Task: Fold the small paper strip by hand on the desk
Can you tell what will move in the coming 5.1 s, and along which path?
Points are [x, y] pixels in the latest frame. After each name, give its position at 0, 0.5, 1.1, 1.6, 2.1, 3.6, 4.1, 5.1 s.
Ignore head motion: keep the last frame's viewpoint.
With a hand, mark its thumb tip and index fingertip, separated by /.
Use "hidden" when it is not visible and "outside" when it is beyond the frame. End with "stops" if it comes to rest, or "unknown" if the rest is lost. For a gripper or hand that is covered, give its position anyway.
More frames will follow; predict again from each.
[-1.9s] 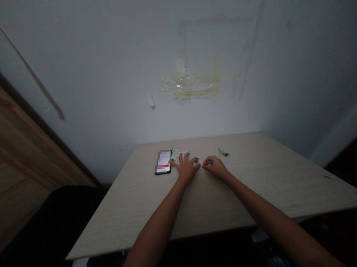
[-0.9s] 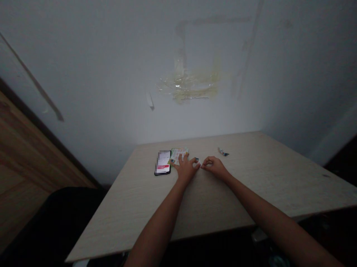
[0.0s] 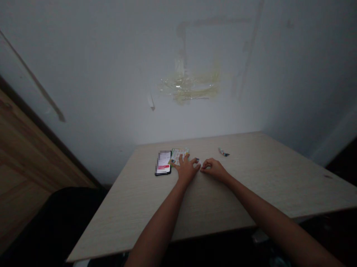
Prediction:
right hand: [202, 170]/[203, 169] [204, 166]/[205, 165] [203, 162]/[204, 161] [205, 163]/[205, 162] [203, 161]/[202, 160] [205, 161]/[204, 156] [204, 162]/[203, 154] [203, 162]/[204, 161]

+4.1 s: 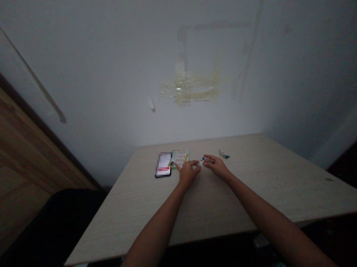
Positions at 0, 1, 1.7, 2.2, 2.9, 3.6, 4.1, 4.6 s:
right hand: [204, 164]/[203, 156] [203, 164]/[204, 163] [203, 166]/[203, 168] [203, 165]/[203, 167] [203, 165]/[203, 167] [203, 165]/[202, 166] [204, 164]/[204, 162] [223, 159]/[222, 152]

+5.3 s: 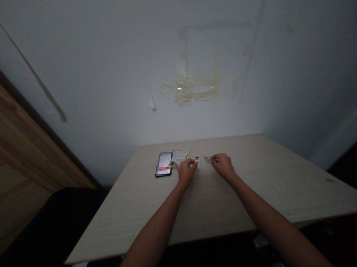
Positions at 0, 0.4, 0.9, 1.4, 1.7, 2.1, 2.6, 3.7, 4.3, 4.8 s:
folded paper strip with dark tip: [209, 159] [208, 161] [208, 161] [203, 162] [203, 163] [202, 163] [201, 163] [200, 164] hidden hidden
left hand: [197, 162]/[197, 164] [197, 162]/[196, 164] [198, 162]/[197, 164] [199, 162]/[198, 164] [197, 162]/[197, 163] [197, 162]/[196, 163] [197, 162]/[196, 163] [197, 162]/[197, 163] [198, 165]/[200, 164] [199, 170]/[198, 164]
right hand: [213, 160]/[211, 159] [212, 159]/[211, 156] [211, 159]/[212, 161] [205, 160]/[207, 162] [205, 161]/[206, 160] [205, 162]/[204, 155] [203, 164]/[201, 157] [202, 170]/[199, 161] [204, 171]/[202, 157] [206, 169]/[204, 160]

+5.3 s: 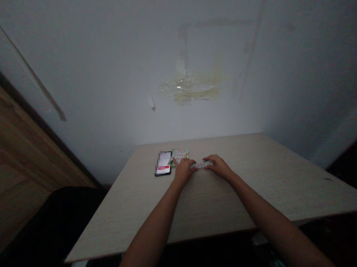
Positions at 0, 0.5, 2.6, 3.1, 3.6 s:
right hand: [206, 167]/[203, 160] [206, 167]/[204, 163] [203, 166]/[203, 167] [202, 167]/[203, 169] [202, 164]/[202, 166]

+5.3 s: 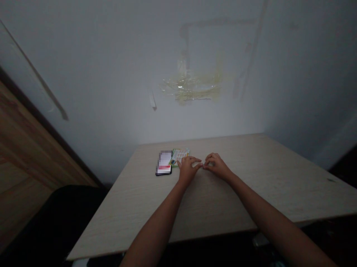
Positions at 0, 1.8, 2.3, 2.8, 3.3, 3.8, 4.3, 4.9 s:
small white printed paper strip: [202, 165] [203, 166] [202, 166] [202, 166] [202, 165] [201, 165] [211, 157] [219, 155]
right hand: [203, 167]/[205, 167] [205, 166]/[204, 165] [204, 166]/[204, 168] [204, 166]/[203, 166] [207, 164]/[206, 165] [206, 167]/[205, 167] [215, 160]/[215, 162] [222, 158]/[222, 159]

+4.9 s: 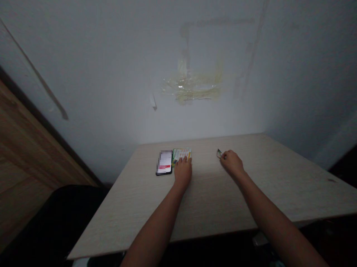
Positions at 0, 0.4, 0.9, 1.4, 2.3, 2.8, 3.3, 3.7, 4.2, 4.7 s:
small white printed paper strip: [219, 154] [223, 153] [223, 153] [225, 152] [226, 152] stops
right hand: [222, 157]/[222, 159] [226, 155]/[227, 157] [229, 155]/[228, 157] [227, 155]/[229, 157] [227, 154]/[230, 156] [231, 154]/[232, 156] [229, 154]/[231, 156] [213, 160]/[212, 153] [207, 167]/[203, 161] [207, 167]/[204, 160]

